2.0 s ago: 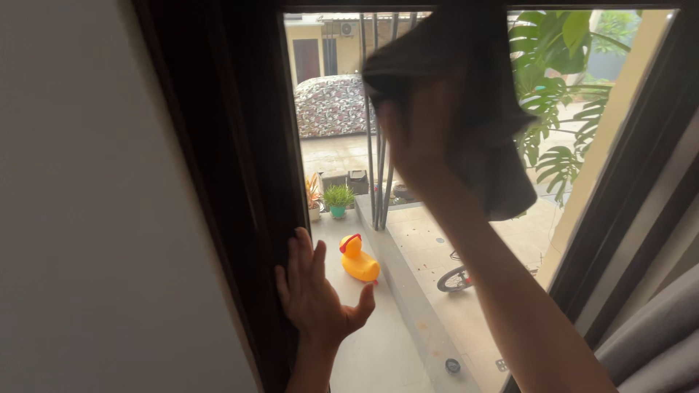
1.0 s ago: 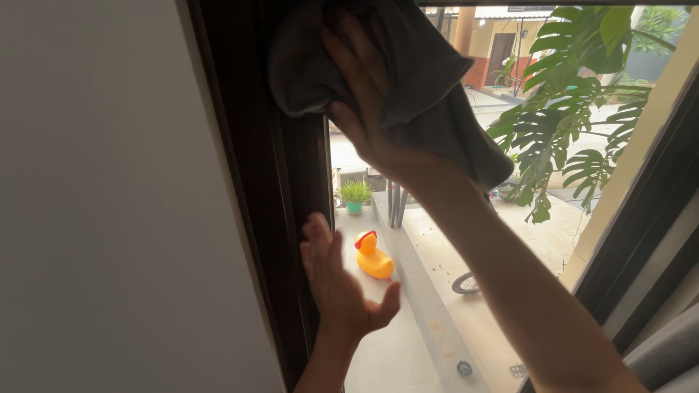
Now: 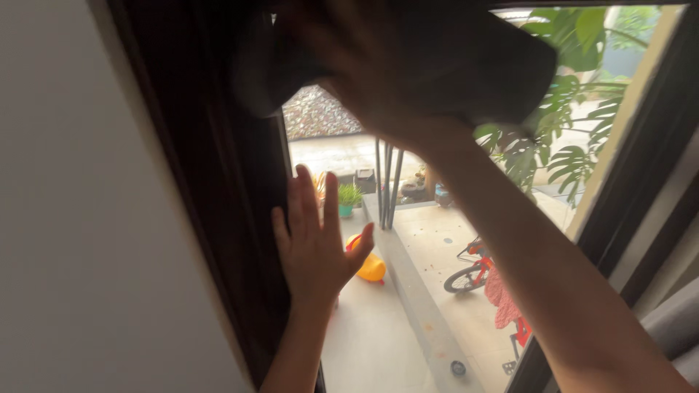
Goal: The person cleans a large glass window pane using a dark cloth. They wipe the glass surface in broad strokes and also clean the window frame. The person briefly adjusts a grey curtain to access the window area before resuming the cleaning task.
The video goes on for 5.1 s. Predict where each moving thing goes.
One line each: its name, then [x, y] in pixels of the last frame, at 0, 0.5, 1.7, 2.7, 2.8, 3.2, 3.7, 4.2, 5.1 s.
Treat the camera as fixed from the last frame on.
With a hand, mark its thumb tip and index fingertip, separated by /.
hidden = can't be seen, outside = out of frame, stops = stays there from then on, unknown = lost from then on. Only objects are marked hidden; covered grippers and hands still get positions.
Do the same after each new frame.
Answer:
dark grey cleaning cloth: [421, 55] [579, 62] [633, 223] [695, 163] [669, 200] [630, 170] [636, 166] [654, 130] [676, 95]
left hand: [366, 222]/[329, 175] [361, 223]/[326, 180] [345, 227]/[309, 178] [389, 241]/[359, 198] [389, 242]/[359, 201] [388, 248]/[358, 205] [385, 250]/[355, 209] [388, 253]/[359, 212] [393, 248]/[370, 210]
right hand: [327, 85]/[321, 34] [510, 67]/[543, 14] [577, 201]/[607, 180] [619, 164]/[681, 136] [603, 194]/[659, 171] [589, 173]/[627, 145] [587, 167]/[617, 144] [596, 146]/[630, 123] [595, 53]/[609, 14]

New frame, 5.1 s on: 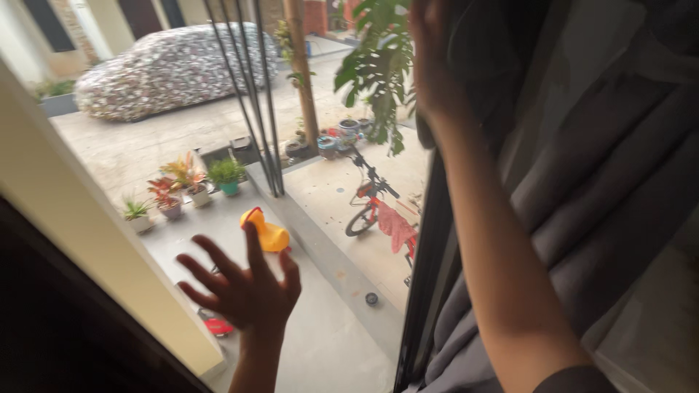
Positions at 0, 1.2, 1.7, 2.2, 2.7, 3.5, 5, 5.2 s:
dark grey cleaning cloth: [475, 60] [304, 126] [343, 197] [337, 269] [403, 115] [413, 68] [300, 192] [306, 158]
left hand: [281, 250]/[245, 221] [337, 229]/[277, 169] [283, 181]/[270, 181] [344, 204]/[331, 196] [183, 286]/[135, 259] [211, 277]/[127, 247] [262, 173]/[248, 147] [151, 266]/[112, 232]
right hand: [411, 26]/outside [286, 143]/[286, 77] [376, 143]/[375, 129] [387, 219]/[362, 207] [344, 102]/[389, 66] [354, 96]/[382, 65] [270, 208]/[301, 134] [274, 174]/[335, 110]

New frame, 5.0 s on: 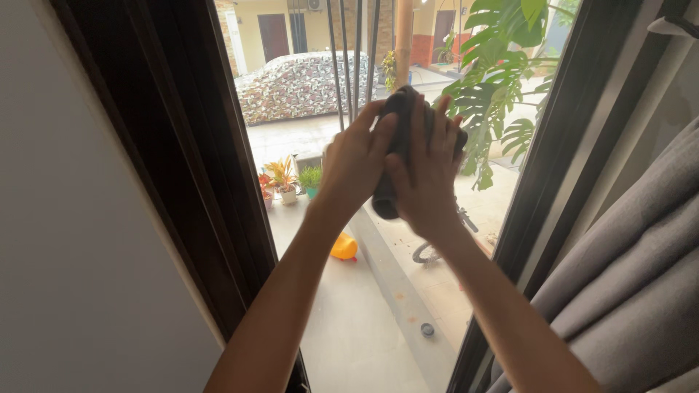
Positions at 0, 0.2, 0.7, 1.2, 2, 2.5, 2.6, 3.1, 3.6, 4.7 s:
dark grey cleaning cloth: [413, 147] [420, 127] [360, 154] [441, 60] [325, 62] [293, 47] [282, 52] [287, 55] [341, 159] [467, 78]
left hand: [393, 122]/[383, 105] [317, 160]/[302, 131] [303, 202]/[249, 160] [345, 242]/[244, 174] [345, 252]/[257, 188] [345, 260]/[264, 192] [344, 260]/[262, 194] [348, 268]/[258, 197] [348, 269]/[264, 200] [336, 272]/[259, 204]
right hand: [386, 157]/[423, 103] [391, 136]/[453, 91] [328, 184]/[348, 120] [404, 50]/[434, 22] [298, 86]/[310, 31] [262, 70]/[255, 10] [257, 77]/[238, 17] [267, 91]/[248, 39] [314, 165]/[313, 159] [453, 60]/[482, 46]

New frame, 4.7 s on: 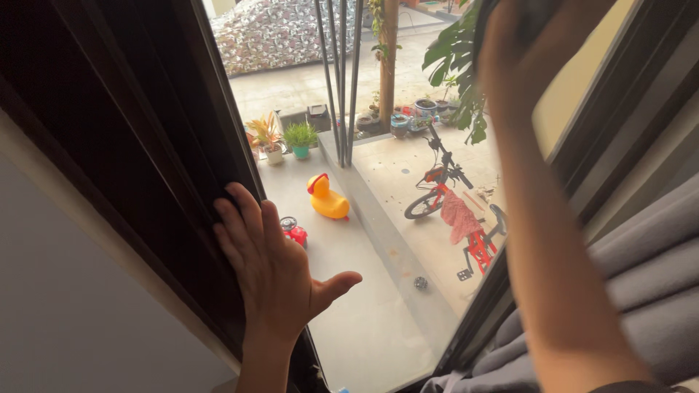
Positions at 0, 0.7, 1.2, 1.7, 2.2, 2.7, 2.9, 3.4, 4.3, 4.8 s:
dark grey cleaning cloth: [524, 22] [503, 110] [398, 231] [500, 198] [567, 115] [505, 98] [607, 45] outside [482, 68] outside
left hand: [360, 277]/[262, 204] [355, 256]/[284, 205] [356, 255]/[283, 202] [360, 257]/[287, 201] [356, 261]/[291, 203] [352, 261]/[291, 209] [355, 258]/[294, 205] [358, 262]/[312, 209] [355, 268]/[310, 214] [370, 286]/[319, 213]
right hand: outside [473, 133]/[493, 88] [384, 244]/[409, 222] [499, 199]/[537, 190] [559, 123]/[601, 95] [478, 100]/[500, 65] [592, 54]/[640, 26] outside [482, 83]/[517, 35] outside

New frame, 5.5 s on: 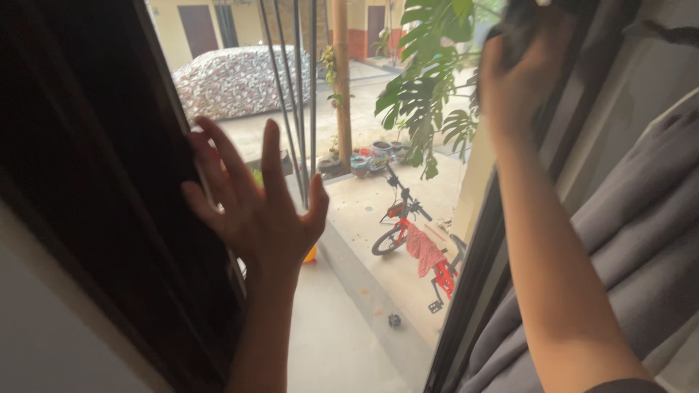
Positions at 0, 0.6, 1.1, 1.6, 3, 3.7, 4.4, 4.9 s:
dark grey cleaning cloth: [522, 33] [369, 66] outside [358, 96] [497, 122] [367, 232] [340, 213] [344, 181]
left hand: [315, 170]/[266, 120] [313, 170]/[271, 121] [306, 168]/[268, 121] [307, 175]/[271, 128] [296, 208]/[251, 167] [316, 301]/[236, 261] [314, 329]/[205, 279] [317, 337]/[229, 285]
right hand: [503, 43]/[542, 10] [364, 89]/[370, 34] outside [365, 82]/[386, 26] [483, 127]/[521, 102] [373, 222]/[392, 197] [322, 209]/[333, 206] [319, 197]/[333, 167]

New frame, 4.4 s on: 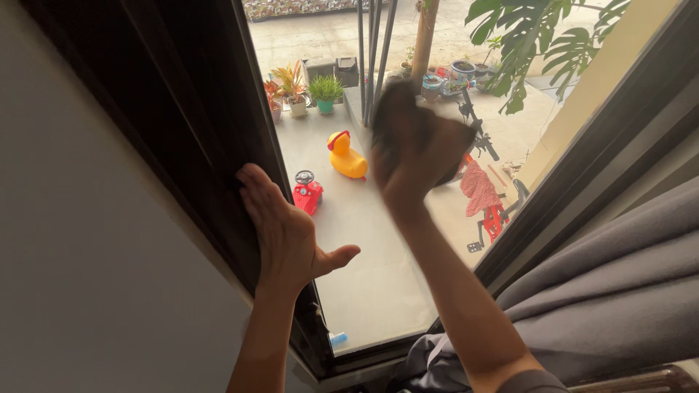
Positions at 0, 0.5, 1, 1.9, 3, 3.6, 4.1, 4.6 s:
dark grey cleaning cloth: [413, 131] [431, 84] [387, 153] [332, 239] [284, 183] [286, 178] [266, 118] [275, 249]
left hand: [362, 249]/[259, 175] [363, 257]/[282, 187] [361, 260]/[279, 193] [332, 305]/[273, 232] [318, 327]/[251, 290] [328, 323]/[237, 280] [320, 305]/[225, 252] [314, 320]/[233, 247]
right hand: [393, 122]/[406, 121] [394, 102]/[422, 61] [348, 160]/[361, 136] [305, 241]/[307, 227] [273, 209]/[258, 181] [278, 189]/[262, 166] [255, 130]/[232, 92] [259, 267]/[248, 250]

